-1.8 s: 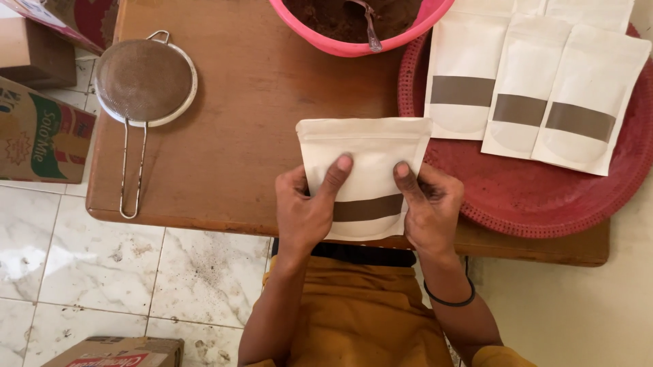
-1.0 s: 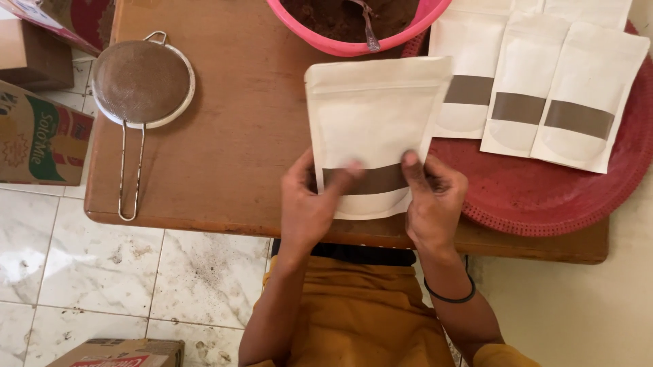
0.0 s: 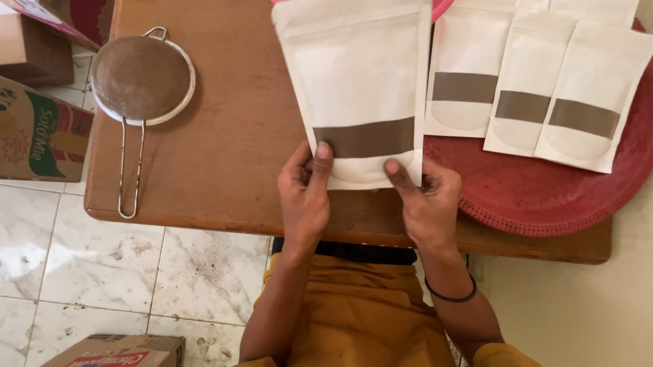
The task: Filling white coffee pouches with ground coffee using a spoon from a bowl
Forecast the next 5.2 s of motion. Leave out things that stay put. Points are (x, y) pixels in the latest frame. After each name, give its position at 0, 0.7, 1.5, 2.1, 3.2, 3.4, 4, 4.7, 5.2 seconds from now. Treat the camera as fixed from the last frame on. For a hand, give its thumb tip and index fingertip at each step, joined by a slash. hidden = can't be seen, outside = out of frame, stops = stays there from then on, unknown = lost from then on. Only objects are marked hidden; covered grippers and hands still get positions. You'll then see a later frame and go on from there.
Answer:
filled white coffee pouch with window: (359, 94) (379, 80) (357, 101) (375, 108) (381, 157) (378, 157) (384, 187) (376, 208) (370, 198)
left hand: (334, 149)/(337, 139) (344, 159)/(321, 120) (375, 200)/(365, 172) (395, 194)/(368, 185) (389, 200)/(364, 192) (364, 177)/(351, 196) (369, 171)/(361, 190) (379, 174)/(359, 191) (348, 172)/(341, 176)
right hand: (383, 162)/(388, 176) (412, 162)/(395, 177) (373, 190)/(393, 159) (380, 183)/(392, 160) (384, 186)/(393, 178) (402, 162)/(393, 171) (417, 156)/(411, 180) (381, 175)/(393, 175) (399, 162)/(406, 151)

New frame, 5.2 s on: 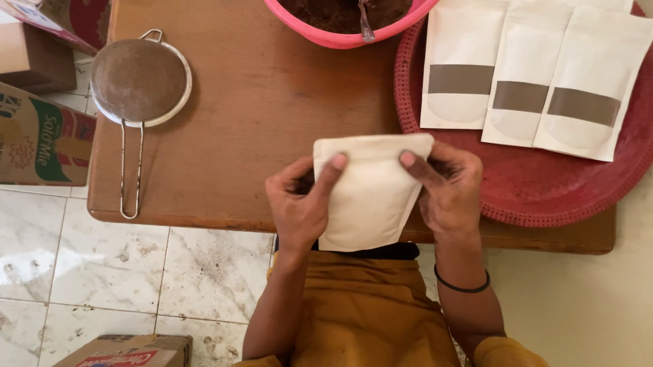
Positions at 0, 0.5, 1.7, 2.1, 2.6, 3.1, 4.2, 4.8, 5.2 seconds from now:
filled white coffee pouch with window: (367, 192) (370, 198) (389, 205) (409, 204) (503, 87) (478, 79) (470, 89) stops
pink bowl of ground coffee: (350, 10) (350, 10) (350, 10) (350, 10) (350, 10) (350, 10) outside (330, 30) (327, 96)
left hand: (344, 166)/(338, 171) (340, 170)/(339, 180) (439, 278)/(335, 153) (428, 287)/(446, 140) (472, 165)/(470, 122) (474, 182)/(464, 148) (350, 47)/(347, 4) (335, 122)/(327, 109) (325, 204)/(319, 189)
right hand: (395, 154)/(402, 143) (405, 132)/(414, 129) (463, 265)/(418, 196) (469, 232)/(453, 169) (525, 140)/(542, 107) (515, 115)/(516, 94) (413, 138)/(439, 69) (367, 156)/(383, 87) (364, 220)/(361, 175)

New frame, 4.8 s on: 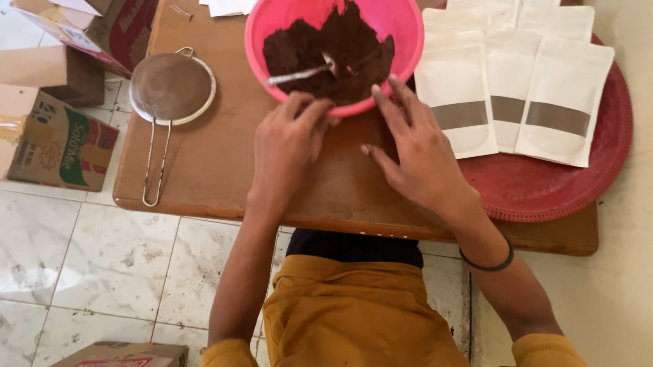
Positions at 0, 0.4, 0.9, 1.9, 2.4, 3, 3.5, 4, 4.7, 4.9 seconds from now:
pink bowl of ground coffee: (334, 43) (329, 95) (332, 114) stops
white paper zip pouch: (233, 5) (233, 5) (233, 5) (271, 1) outside outside (212, 136) (225, 187) (278, 131) (285, 135)
left hand: (336, 116)/(329, 105) (325, 183)/(321, 169) (215, 61)/(206, 86) (272, 24)/(245, 33) outside (291, 31)/outside (312, 169)/(162, 66) (314, 204)/(277, 132) (197, 159)/(164, 144) (198, 163)/(191, 156)
right hand: (363, 146)/(375, 86) (359, 200)/(357, 156) (365, 55)/(368, 40) (304, 34)/(308, 32) outside (263, 69)/(275, 82) (320, 110)/(316, 84) (309, 181)/(305, 177) (349, 146)/(336, 111) (357, 148)/(342, 110)

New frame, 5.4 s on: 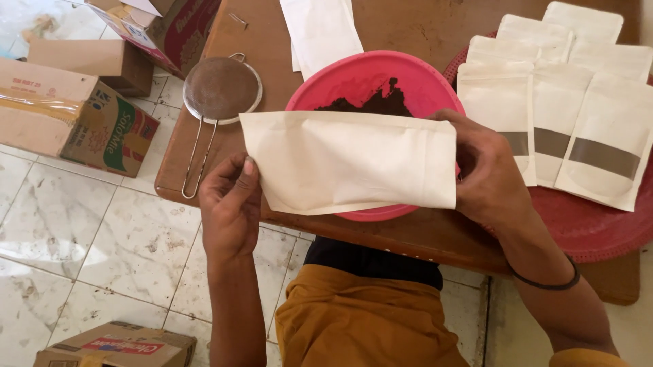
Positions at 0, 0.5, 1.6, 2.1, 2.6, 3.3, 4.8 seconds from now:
metal spoon: hidden hidden hidden (339, 162) (365, 132) (404, 88) (402, 103)
white paper zip pouch: (349, 163) (333, 153) (305, 183) (282, 198) (277, 223) (280, 181) (282, 149)
left hand: (252, 163)/(257, 159) (244, 149)/(223, 136) (365, 195)/(327, 118) (256, 158)/(267, 136) (316, 246)/(283, 162) (308, 208)/(294, 142) (320, 176)/(285, 102)
right hand: (414, 176)/(409, 143) (400, 183)/(397, 142) (353, 213)/(355, 170) (347, 165)/(340, 148) (351, 140)/(359, 147) (414, 92)/(415, 85) (414, 79)/(412, 79)

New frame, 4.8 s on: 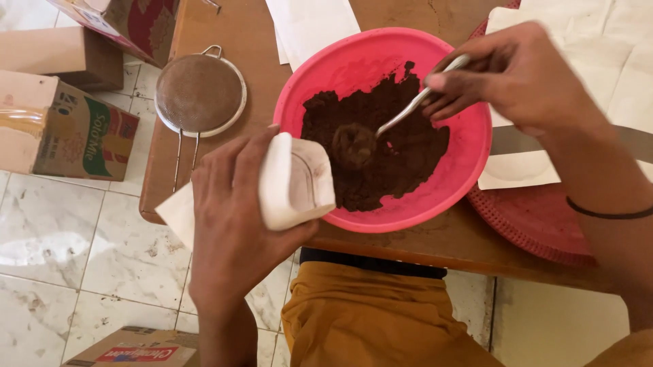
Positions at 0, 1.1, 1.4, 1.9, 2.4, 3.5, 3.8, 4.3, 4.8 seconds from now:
metal spoon: (410, 106) (449, 79) (440, 76) (319, 184) (302, 206) (395, 156) (402, 178) (411, 169) (468, 114)
white paper zip pouch: (276, 189) (280, 156) (281, 157) (283, 173) (270, 189) (300, 212) (305, 208) (302, 206) (291, 183)
left hand: (323, 211)/(274, 133) (370, 158)/(320, 73) (366, 164)/(321, 72) (337, 187)/(241, 123) (324, 194)/(219, 140) (342, 246)/(301, 167) (351, 239)/(302, 164) (342, 249)/(297, 159) (351, 208)/(307, 121)
right hand: (428, 86)/(424, 83) (498, 27)/(503, 32) (465, 41)/(466, 36) (383, 232)/(356, 213) (419, 280)/(368, 243) (428, 167)/(420, 157) (433, 193)/(424, 184) (437, 152)/(435, 144) (515, 84)/(512, 76)

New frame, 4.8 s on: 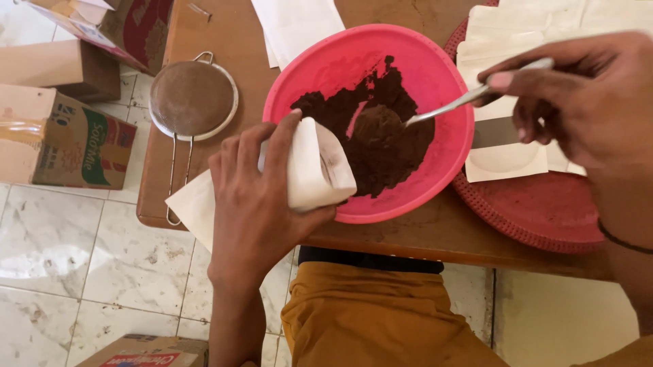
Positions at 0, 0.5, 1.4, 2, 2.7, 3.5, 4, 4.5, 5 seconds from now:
metal spoon: (449, 106) (418, 124) (384, 90) (372, 129) (447, 84) (419, 116) (446, 102) (486, 78) (455, 88)
white paper zip pouch: (281, 178) (285, 167) (270, 185) (277, 182) (274, 171) (273, 168) (272, 162) (274, 133) (278, 136)
left hand: (341, 202)/(293, 118) (349, 190)/(296, 105) (312, 201)/(240, 141) (321, 200)/(248, 136) (334, 186)/(285, 112) (353, 184)/(283, 105) (342, 186)/(298, 96) (341, 164)/(338, 65) (346, 169)/(323, 64)
right hand: (491, 76)/(488, 68) (447, 101)/(445, 91) (408, 103)/(411, 94) (382, 123)/(378, 117) (502, 44)/(494, 42) (460, 74)/(460, 63) (502, 67)/(494, 59) (559, 46)/(546, 45) (500, 54)/(499, 49)

